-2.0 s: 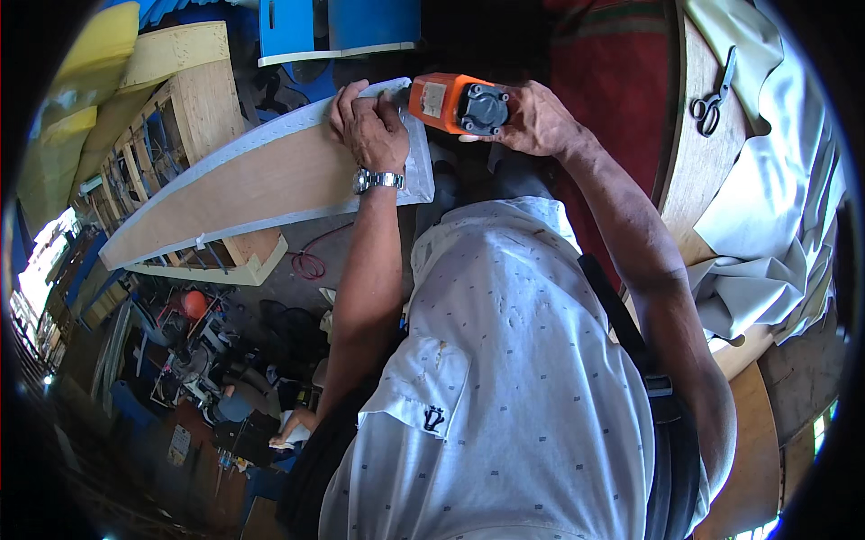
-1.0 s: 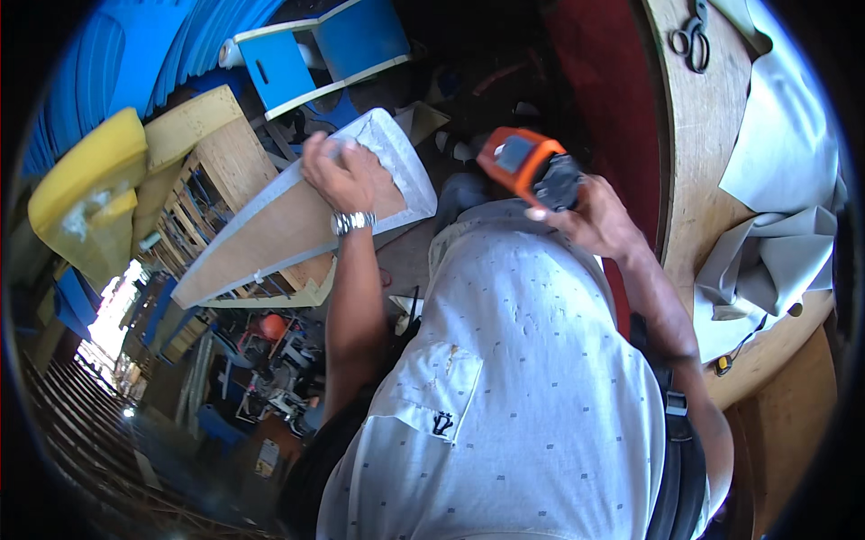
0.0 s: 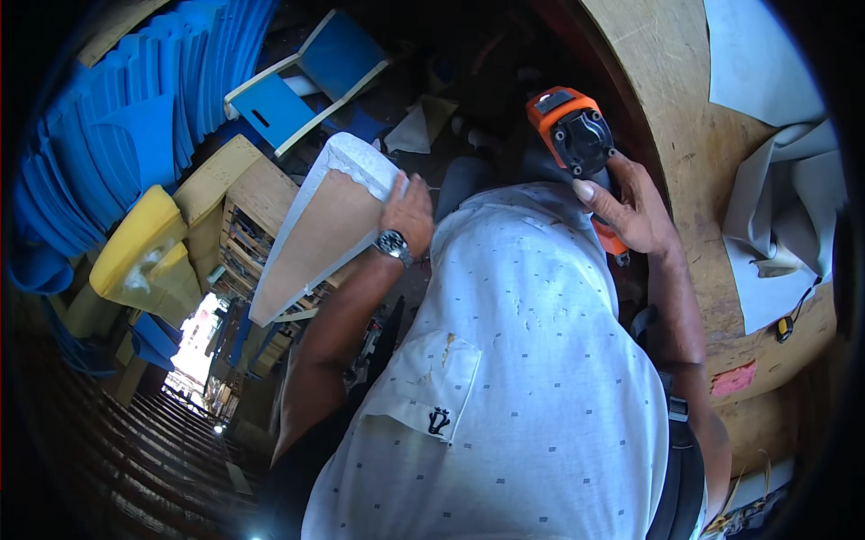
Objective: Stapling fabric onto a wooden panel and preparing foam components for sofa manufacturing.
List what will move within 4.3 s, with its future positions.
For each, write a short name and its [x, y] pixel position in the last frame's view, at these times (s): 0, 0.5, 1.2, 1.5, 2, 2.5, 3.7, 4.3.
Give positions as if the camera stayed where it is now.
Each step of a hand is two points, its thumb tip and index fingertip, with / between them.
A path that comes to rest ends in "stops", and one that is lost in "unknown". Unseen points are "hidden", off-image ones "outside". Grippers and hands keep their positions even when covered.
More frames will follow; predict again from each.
long grey fabric-covered wooden panel: [318, 232] [290, 245] [278, 242] [278, 242] [263, 251] [252, 249] [245, 239] [241, 250]
orange pneumatic staple gun: [574, 142] [665, 118] [492, 349] hidden hidden hidden hidden hidden
left hand: [437, 217]/[421, 182] [361, 215]/[352, 203] [343, 285]/[362, 271] [327, 276]/[339, 247] [279, 291]/[285, 267] [251, 255]/[234, 245] [373, 472]/[363, 465] [321, 396]/[315, 388]
right hand: [577, 189]/[578, 169] [672, 170]/[712, 122] [356, 213]/[322, 191] [285, 229]/[261, 216] [260, 208]/[270, 193] [269, 140]/[282, 140] [293, 281]/[260, 277] [269, 298]/[253, 287]

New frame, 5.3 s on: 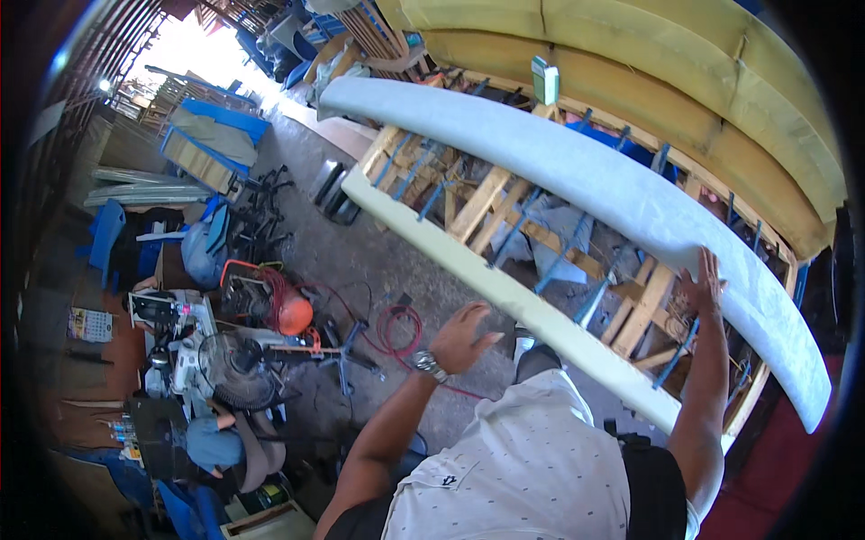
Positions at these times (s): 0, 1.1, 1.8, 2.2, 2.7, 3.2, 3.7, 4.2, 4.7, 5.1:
long grey fabric-covered wooden panel: [588, 173] [481, 138] [472, 142] [485, 142] [473, 143] [494, 138] [440, 150] [423, 153] [429, 160] [421, 159]
left hand: [497, 339]/[486, 313] [403, 94]/[402, 80] [407, 92]/[406, 79] [434, 95]/[433, 78] [458, 86]/[463, 87] [463, 90]/[463, 92] [406, 120]/[411, 93] [384, 139]/[389, 108] [385, 139]/[389, 109] [383, 143]/[393, 116]
right hand: [687, 274]/[704, 250] [442, 126]/[454, 106] [453, 102]/[470, 89] [436, 127]/[442, 108] [467, 97]/[479, 92] [469, 136]/[486, 119] [400, 114]/[416, 99] [406, 143]/[418, 121] [388, 143]/[400, 117] [395, 147]/[411, 123]

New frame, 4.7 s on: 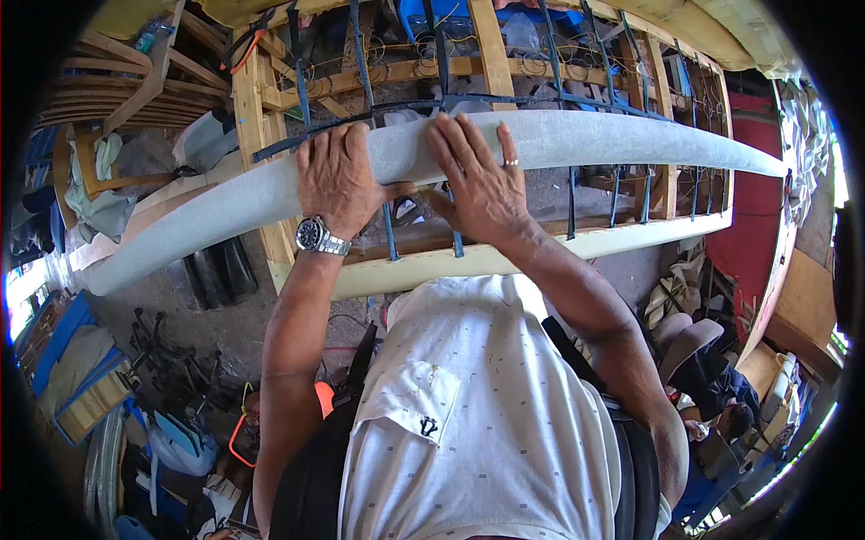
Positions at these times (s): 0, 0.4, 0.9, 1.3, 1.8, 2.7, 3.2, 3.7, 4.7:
long grey fabric-covered wooden panel: [426, 151] [424, 162] [482, 158] [398, 158] [323, 176] [628, 150] [696, 171] [720, 179] [746, 173]
left hand: [398, 185]/[364, 126] [410, 198]/[399, 136] [342, 223]/[291, 168] [379, 217]/[330, 174] [220, 205]/[190, 185] [558, 180]/[559, 116] [571, 189]/[577, 134] [705, 191]/[715, 154] [739, 180]/[745, 152]
right hand: [435, 193]/[432, 132] [453, 191]/[450, 128] [398, 212]/[383, 155] [516, 166]/[519, 99] [512, 162]/[520, 104] [599, 190]/[631, 132] [722, 153]/[727, 143] [729, 180]/[737, 172] [749, 182]/[756, 176]

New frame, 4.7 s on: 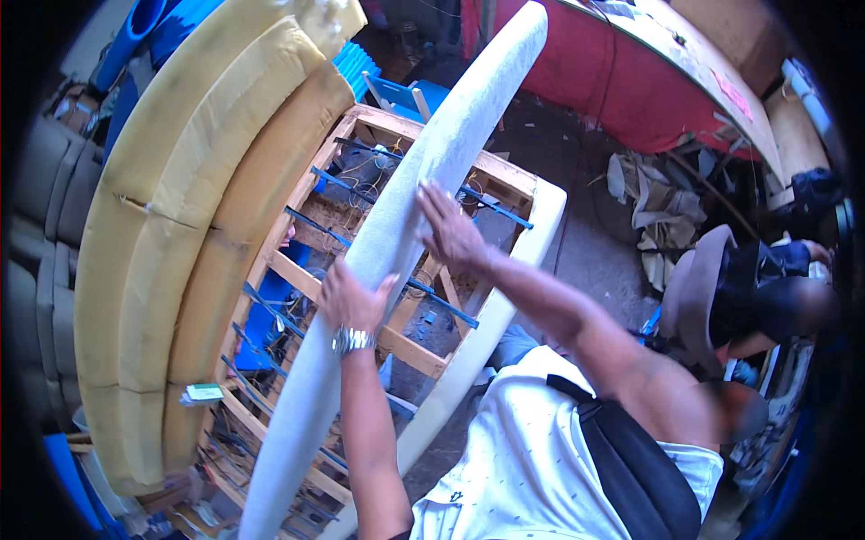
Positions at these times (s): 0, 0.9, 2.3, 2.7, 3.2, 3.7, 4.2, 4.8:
long grey fabric-covered wooden panel: [388, 246] [402, 185] [436, 165] [406, 185] [458, 75] [452, 47] [469, 33] [442, 70]
left hand: [388, 281]/[334, 262] [424, 211]/[365, 199] [403, 154]/[399, 178] [401, 120]/[403, 133] [447, 94]/[436, 116] [458, 52]/[443, 62] [461, 53]/[443, 59] [475, 64]/[454, 73]
right hand: [417, 227]/[423, 185] [430, 156]/[413, 126] [467, 78]/[470, 81] [456, 70]/[466, 67] [519, 41]/[484, 37] [503, 30]/[467, 28] [517, 15]/[486, 9] [489, 11]/[482, 21]

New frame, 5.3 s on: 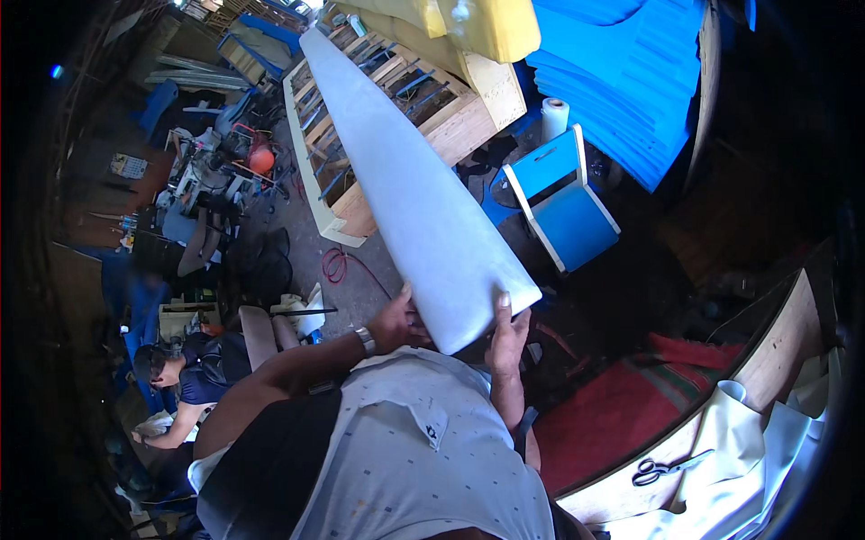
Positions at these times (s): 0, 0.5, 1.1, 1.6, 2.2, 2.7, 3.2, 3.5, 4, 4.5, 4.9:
long grey fabric-covered wooden panel: [412, 202] [255, 218] [202, 219] [224, 199] [230, 182] [357, 165] [375, 168] [382, 172] [376, 185] [371, 173] [468, 124]
left hand: [405, 285]/[430, 306] [193, 316]/[246, 296] [175, 313]/[213, 279] [178, 320]/[210, 274] [199, 278]/[237, 224] [389, 311]/[415, 312] [454, 305]/[446, 297] [476, 297]/[477, 255] [449, 310]/[455, 270] [452, 309]/[458, 269] unknown
right hand: [504, 295]/[512, 286] [314, 355]/[306, 310] [250, 349]/[256, 303] [410, 198]/[404, 132] [410, 192]/[416, 124] [528, 248]/[501, 222] [613, 388]/[624, 372] [643, 501]/[657, 501] [600, 529]/outside [624, 510]/[627, 524] [624, 441]/[640, 453]

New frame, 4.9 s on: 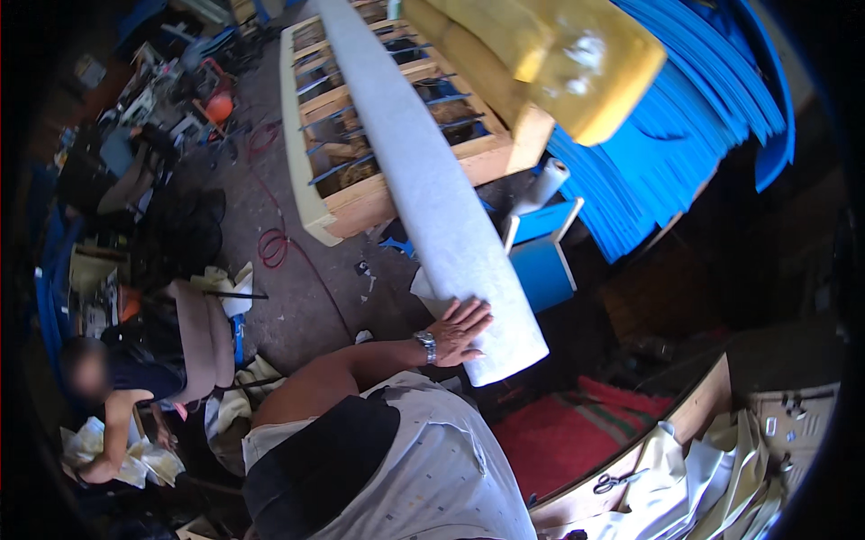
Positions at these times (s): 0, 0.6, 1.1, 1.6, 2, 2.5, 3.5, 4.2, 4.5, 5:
long grey fabric-covered wooden panel: [472, 159] [482, 142] [482, 142] [482, 142] [482, 142] [482, 142] [310, 18] [336, 20] [336, 17] [331, 13]
orange pneumatic staple gun: [576, 535] [362, 272] [264, 158] [288, 107] [285, 101] [295, 96] [300, 106] stops
right hand: [618, 455]/[621, 464] [335, 281]/[350, 291] [240, 171]/[255, 168] [266, 117]/[279, 107] [260, 102]/[271, 91] [272, 87]/[283, 82] [317, 17]/[324, 16] [345, 6]/[350, 11] [350, 6]/[357, 12] [344, 8]/[352, 7]

